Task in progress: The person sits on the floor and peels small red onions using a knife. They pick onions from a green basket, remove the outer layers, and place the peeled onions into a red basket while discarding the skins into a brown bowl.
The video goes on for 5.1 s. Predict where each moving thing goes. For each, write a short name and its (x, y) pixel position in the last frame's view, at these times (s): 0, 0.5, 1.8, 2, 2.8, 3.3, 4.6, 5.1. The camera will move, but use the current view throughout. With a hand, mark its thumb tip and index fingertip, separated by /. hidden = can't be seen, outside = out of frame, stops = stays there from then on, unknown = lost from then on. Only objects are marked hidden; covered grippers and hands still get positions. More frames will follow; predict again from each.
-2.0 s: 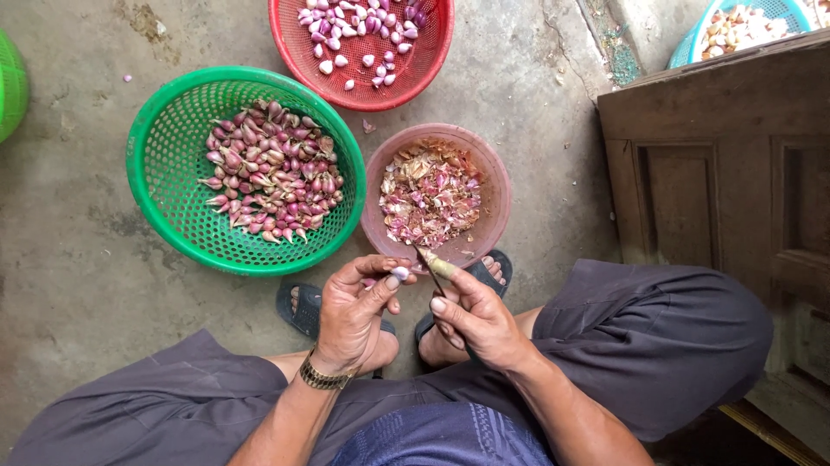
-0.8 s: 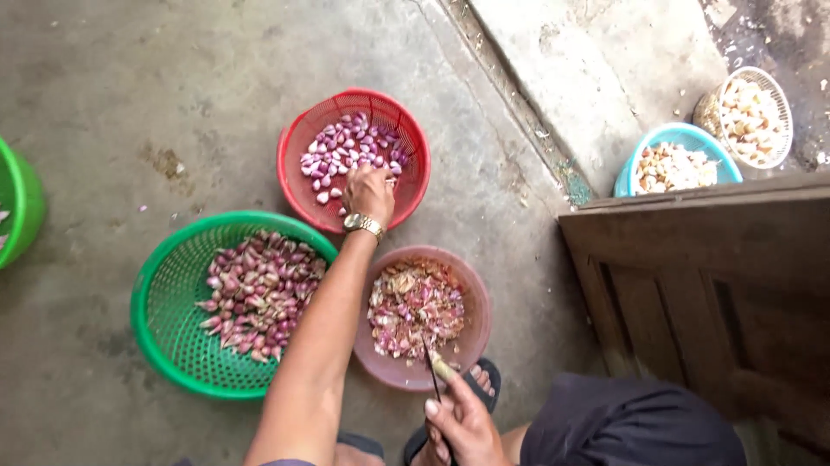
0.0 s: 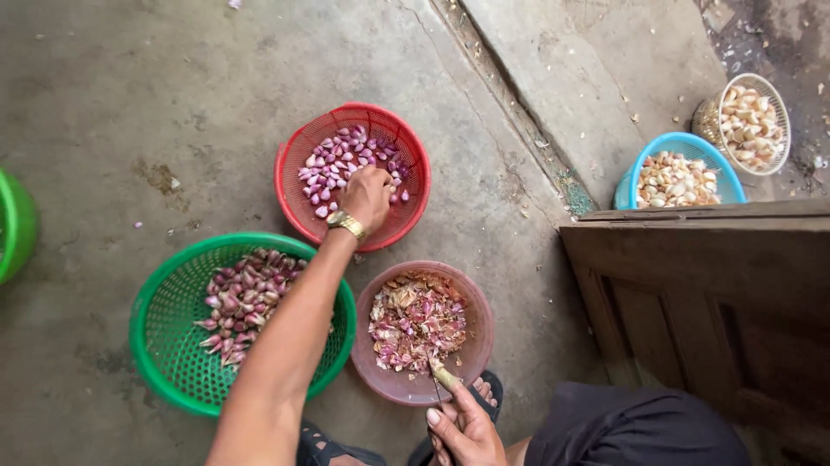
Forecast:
small knife with green handle: (438, 399) (405, 464) outside outside outside outside stops
left hand: (382, 185)/(383, 194) (348, 314)/(347, 315) (380, 375)/(383, 357) (393, 397)/(400, 381) outside outside outside outside
right hand: (433, 424)/(437, 375) outside/(404, 399) outside/(435, 460) outside/(466, 441) outside outside outside outside

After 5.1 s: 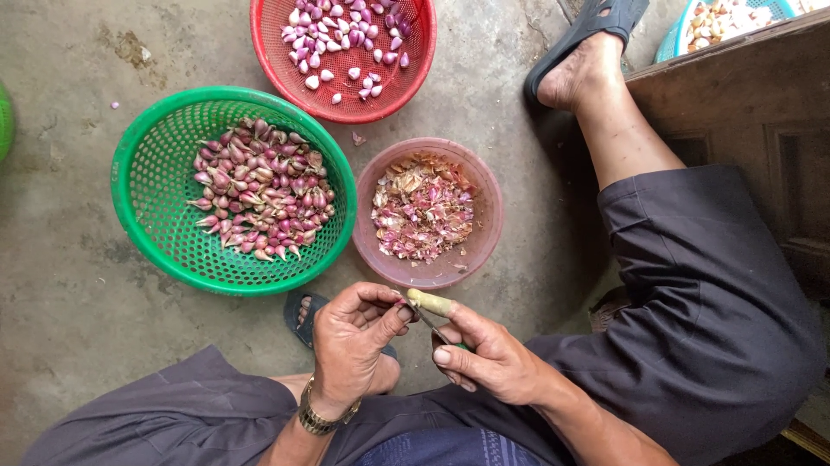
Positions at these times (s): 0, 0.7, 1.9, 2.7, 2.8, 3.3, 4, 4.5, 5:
left hand: (406, 319)/(398, 301) (404, 319)/(399, 293) (407, 308)/(407, 286) (405, 314)/(397, 291) stops
right hand: (437, 355)/(413, 297) (437, 358)/(411, 296) (440, 337)/(419, 297) (434, 345)/(414, 294) (437, 342)/(417, 292) (439, 340)/(419, 288) (446, 340)/(416, 294) (441, 344)/(415, 293) (444, 338)/(421, 289)

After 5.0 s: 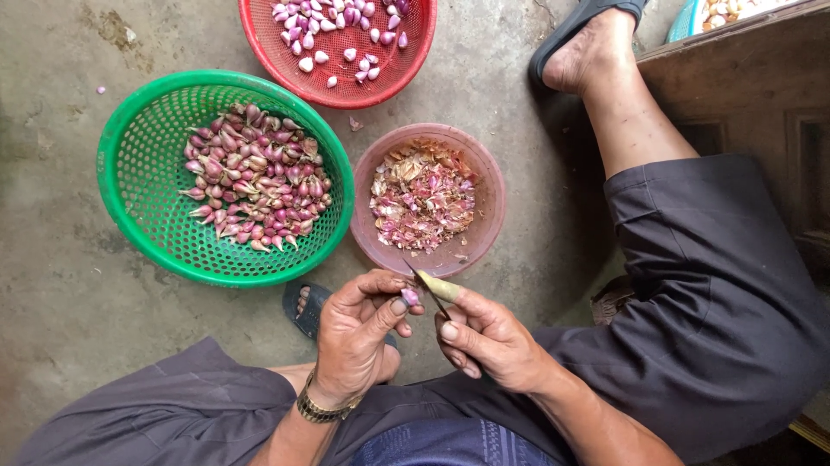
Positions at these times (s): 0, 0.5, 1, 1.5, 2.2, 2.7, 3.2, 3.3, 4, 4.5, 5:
small knife with green handle: (445, 313) (442, 319) (444, 318) (459, 283) (446, 283) (426, 320) (439, 302) (442, 305) (432, 320) stops
small red onion: (410, 298) (407, 298) (406, 297) (398, 267) hidden hidden hidden hidden hidden hidden hidden
small red onion: hidden hidden hidden hidden hidden hidden (300, 176) (343, 198) (399, 283) (404, 291) (405, 300)
left hand: (403, 309)/(401, 285) (405, 310)/(397, 286) (407, 309)/(397, 284) (391, 276)/(389, 258) (260, 185)/(262, 179) (303, 207)/(298, 205) (303, 189)/(303, 177) (336, 212)/(338, 193) (392, 296)/(394, 276) (407, 311)/(400, 287) (413, 313)/(404, 300)
right hand: (444, 329)/(421, 280) (437, 338)/(412, 286) (441, 332)/(420, 282) (452, 292)/(444, 239) (436, 292)/(430, 235) (413, 327)/(394, 273) (429, 309)/(414, 258) (429, 311)/(411, 259) (435, 343)/(412, 278) (437, 342)/(412, 280) (436, 341)/(413, 286)

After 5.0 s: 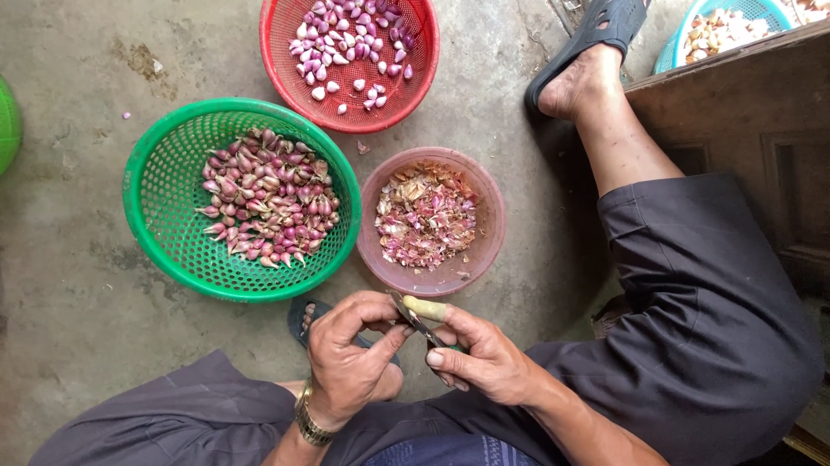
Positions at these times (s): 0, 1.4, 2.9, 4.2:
small knife with green handle: (431, 337) (432, 341) (442, 322) (435, 336)
small red onion: (401, 318) (395, 317) (416, 301) (402, 304)
left hand: (409, 331)/(400, 318) (404, 328)/(395, 317) (393, 319)/(393, 289) (399, 319)/(389, 291)
right hand: (431, 359)/(409, 304) (435, 365)/(409, 305) (441, 344)/(418, 293) (431, 358)/(411, 285)

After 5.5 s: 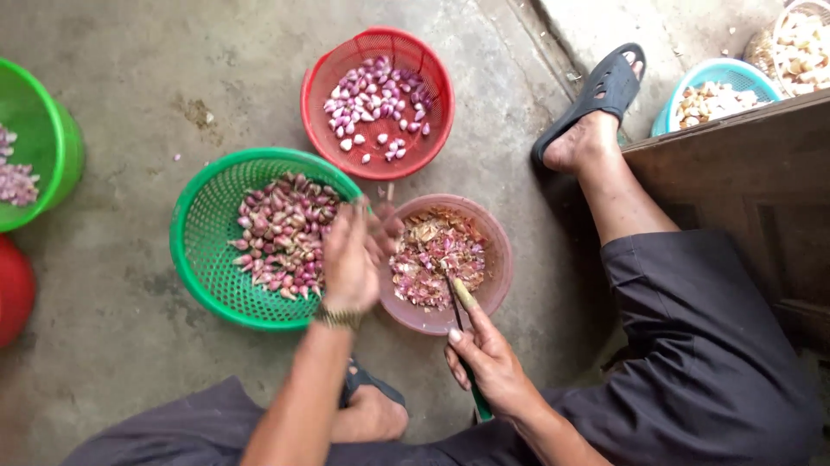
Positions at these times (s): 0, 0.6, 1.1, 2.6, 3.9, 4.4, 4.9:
small knife with green handle: (460, 324) (476, 320) (445, 337) (433, 358) (446, 354) (446, 346) (450, 343)
small red onion: hidden hidden hidden (405, 324) (423, 343) (422, 329) (416, 324)
left hand: (367, 220)/(369, 204) (325, 243)/(324, 238) (344, 248)/(339, 242) (402, 336)/(397, 313) (422, 353)/(416, 327) (423, 346)/(418, 319) (412, 340)/(410, 309)
right hand: (453, 338)/(457, 285) (452, 331)/(444, 332) (431, 354)/(423, 295) (435, 375)/(419, 319) (446, 368)/(425, 334) (448, 361)/(430, 329) (451, 356)/(437, 315)

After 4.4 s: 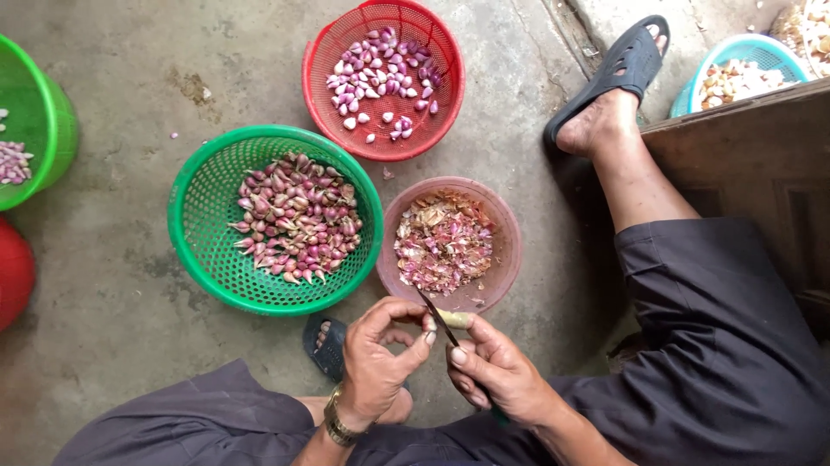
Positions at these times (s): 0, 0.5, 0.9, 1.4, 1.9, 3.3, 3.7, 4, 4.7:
right hand: (455, 354)/(436, 321) (459, 350)/(443, 308) (452, 371)/(437, 307) (452, 363)/(436, 323) (455, 364)/(435, 329) (454, 370)/(430, 316) (451, 372)/(429, 311) (448, 368)/(426, 317) (460, 354)/(445, 303)

